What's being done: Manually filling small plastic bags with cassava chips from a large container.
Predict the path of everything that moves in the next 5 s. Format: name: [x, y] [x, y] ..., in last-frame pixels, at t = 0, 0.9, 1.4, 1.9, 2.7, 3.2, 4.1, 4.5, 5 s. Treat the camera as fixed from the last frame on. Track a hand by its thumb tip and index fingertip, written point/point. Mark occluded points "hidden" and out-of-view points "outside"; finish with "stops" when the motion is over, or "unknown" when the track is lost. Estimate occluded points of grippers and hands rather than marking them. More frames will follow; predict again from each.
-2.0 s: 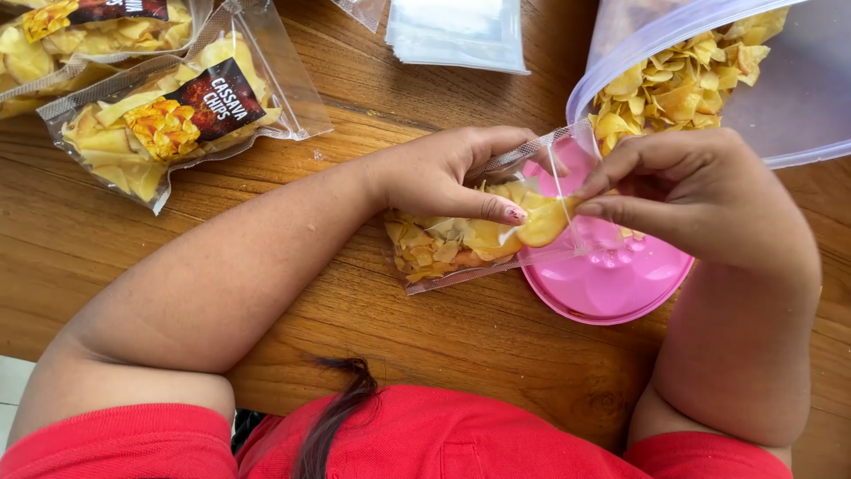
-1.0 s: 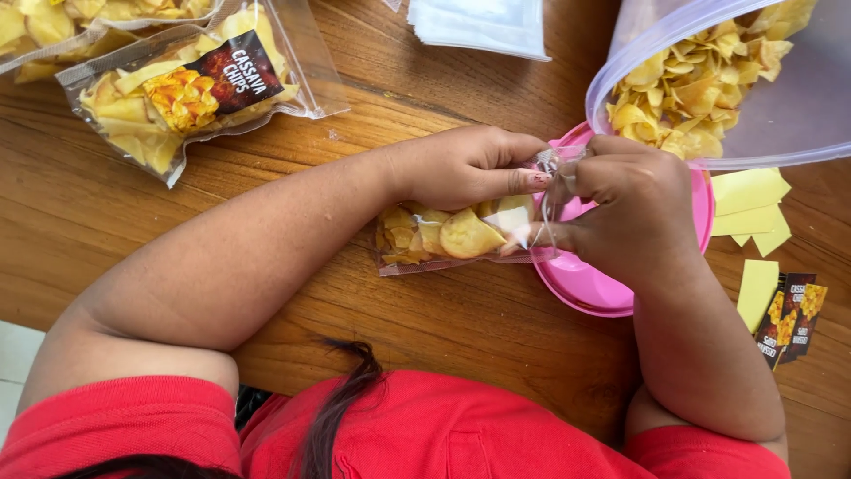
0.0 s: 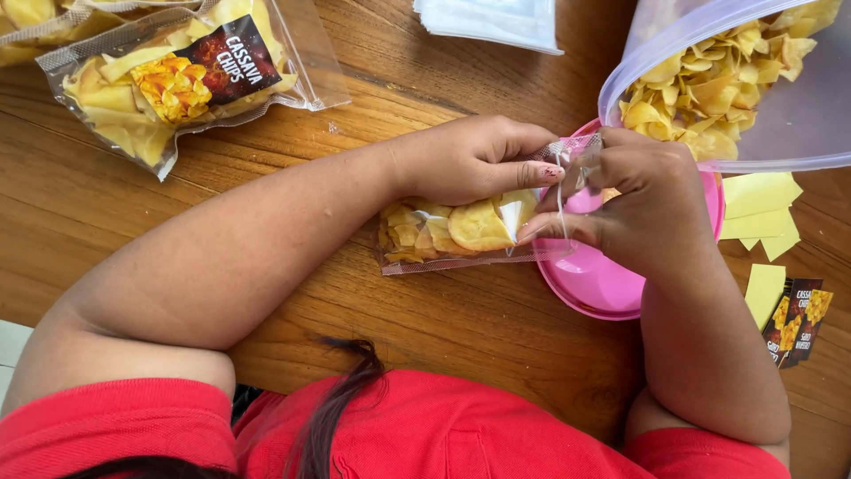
clear zip bag partly filled with chips: [484, 220] [505, 213] stops
left hand: [554, 179]/[556, 187] [556, 204]/[587, 176] [556, 199]/[587, 172] [557, 199]/[590, 171] [554, 195]/[586, 170] stops
right hand: [529, 233]/[556, 194] [675, 65]/[724, 49] [734, 41]/[776, 45] unknown

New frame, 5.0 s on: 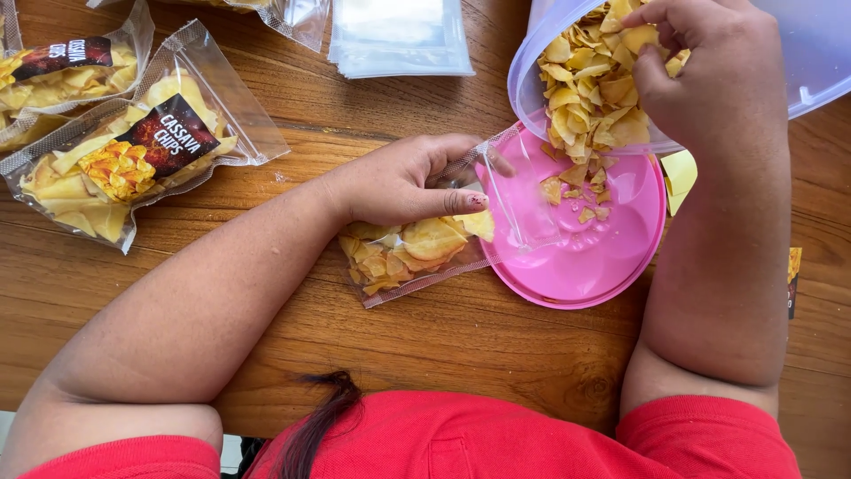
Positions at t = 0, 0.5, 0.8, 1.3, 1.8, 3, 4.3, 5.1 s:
clear zip bag partly filled with chips: [449, 225] [448, 223] [450, 225] [450, 224] [450, 224] [442, 228] [462, 203] [462, 205]
yellow cassava chip: hidden [620, 24] [618, 16] [616, 15] hidden [543, 175] [490, 190] hidden
left hand: [480, 207]/[510, 176] [481, 205]/[511, 174] [482, 205]/[509, 177] [481, 205]/[510, 175] [481, 204]/[509, 177] [479, 223]/[509, 169] [500, 244]/[511, 137] [501, 242]/[515, 147]
right hand: [659, 51]/[631, 27] [630, 41]/[643, 41] [612, 26]/[643, 46] [607, 18]/[634, 42] outside [543, 195]/[602, 194] [526, 192]/[518, 175] [510, 183]/[501, 184]

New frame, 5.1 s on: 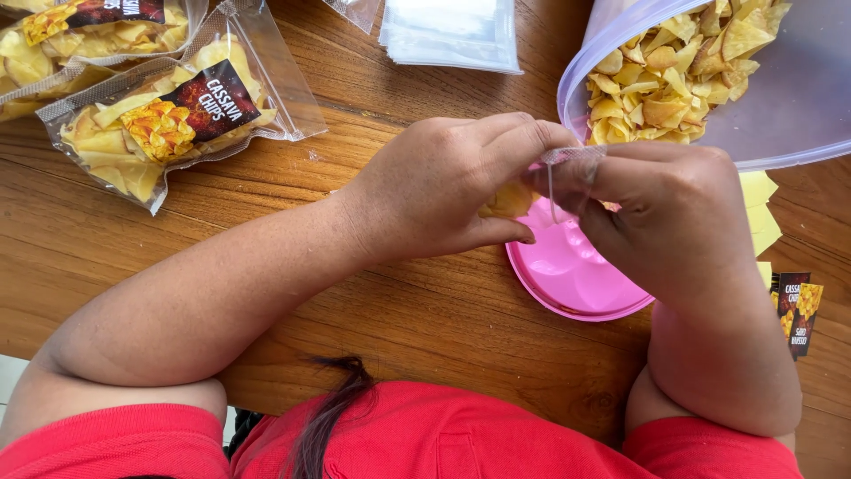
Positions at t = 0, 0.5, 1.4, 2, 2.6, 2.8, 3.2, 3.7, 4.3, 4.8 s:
clear zip bag partly filled with chips: [503, 200] [450, 257] [518, 143] [507, 166] [521, 126] [519, 135] stops
small stack of cassava chips: hidden hidden hidden hidden hidden hidden hidden hidden [715, 75] [686, 25]
left hand: [537, 242]/[568, 146] [541, 262]/[572, 147] [543, 191]/[535, 77] [521, 168]/[550, 111] [550, 188]/[533, 49] [554, 194]/[541, 58] [551, 199]/[548, 65] [551, 198]/[552, 69] [554, 197]/[554, 64] [555, 195]/[549, 62]
right hand: [553, 183]/[545, 183] [512, 213]/[493, 208] [569, 220]/[561, 152] [550, 244]/[535, 150] [727, 75]/[757, 84] [703, 86]/[742, 12] [651, 55]/[681, 26] [662, 52]/[673, 38] [683, 77]/[734, 56] [689, 26]/[694, 28]

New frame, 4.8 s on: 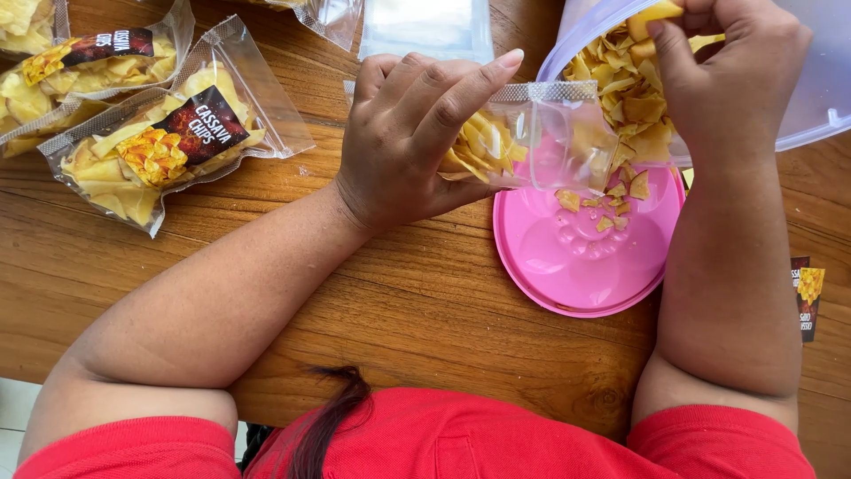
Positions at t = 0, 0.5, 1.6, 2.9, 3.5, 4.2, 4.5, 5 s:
clear zip bag partly filled with chips: [487, 137] [489, 136] [489, 136] [485, 135] [481, 137] [510, 144] [511, 142] [505, 136]
small stack of cassava chips: [654, 19] [653, 17] hidden [530, 125] [494, 135] [525, 148] [522, 148] hidden
left hand: [528, 192]/[509, 65] [528, 192]/[510, 63] [527, 193]/[509, 63] [522, 186]/[510, 63] [517, 180]/[519, 70] [540, 205]/[537, 79] [540, 207]/[538, 82] [535, 200]/[526, 76]
right hand: [657, 19]/[662, 22] [639, 24]/[638, 15] [633, 10]/[616, 42] [567, 97]/[577, 127] [585, 146]/[540, 125] [643, 14]/outside [652, 18]/[667, 15] [677, 42]/[689, 20]

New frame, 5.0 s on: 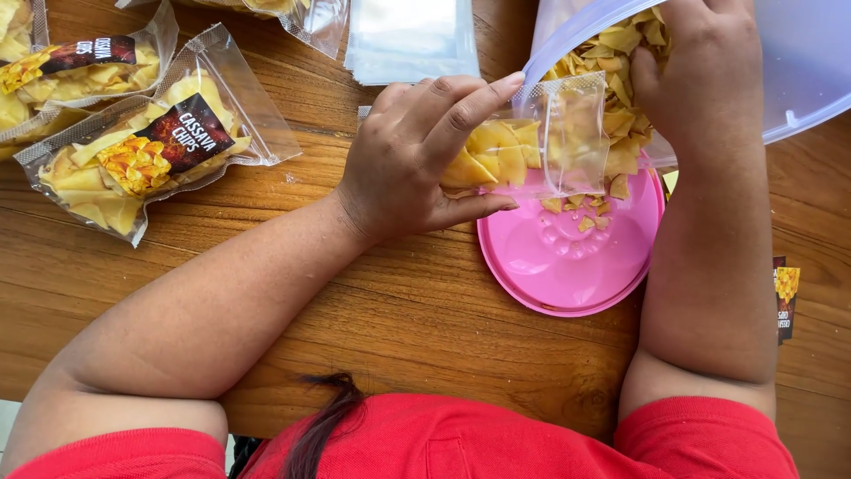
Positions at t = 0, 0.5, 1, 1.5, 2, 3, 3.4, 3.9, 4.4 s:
clear zip bag partly filled with chips: [492, 144] [490, 144] [491, 142] [489, 144] [490, 145] [489, 143] [485, 143] [478, 137] [473, 138]
pinch of pale yellow cassava chips: hidden hidden hidden hidden hidden [662, 20] [612, 120] [558, 113] [530, 115]
left hand: [522, 206]/[512, 86] [521, 205]/[511, 84] [521, 206]/[508, 82] [518, 208]/[507, 85] [520, 207]/[507, 86] [520, 205]/[505, 83] [520, 204]/[504, 81] [518, 192]/[503, 81] [514, 194]/[496, 69]
right hand: [656, 52]/[666, 32] [656, 21]/[673, 19] [684, 23]/[678, 11] [690, 58]/[674, 42] [654, 77]/[659, 37] [670, 26]/[680, 29] [616, 137]/[648, 92] [568, 106]/[592, 96] [556, 111]/[570, 104]

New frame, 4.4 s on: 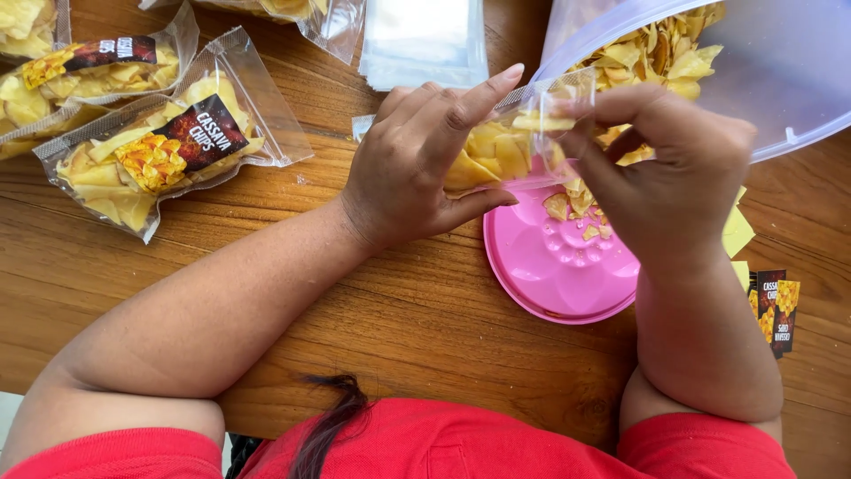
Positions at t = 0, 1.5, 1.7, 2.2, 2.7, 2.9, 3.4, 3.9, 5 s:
clear zip bag partly filled with chips: [484, 144] [494, 158] [491, 153] [491, 164] [500, 169] [500, 160] [493, 158] [495, 169] [477, 158]
left hand: [522, 199]/[509, 78] [521, 205]/[522, 116] [522, 200]/[521, 116] [525, 204]/[525, 123] [532, 215]/[535, 128] [530, 210]/[528, 118] [530, 203]/[519, 113] [526, 212]/[529, 127] [527, 181]/[512, 87]
right hand: [564, 120]/[579, 113] [546, 131]/[525, 139] [542, 121]/[552, 132] [562, 173]/[512, 140] [542, 200]/[547, 160] [535, 164]/[572, 181] [548, 112]/[570, 135] [534, 181]/[529, 163] [544, 148]/[559, 160]

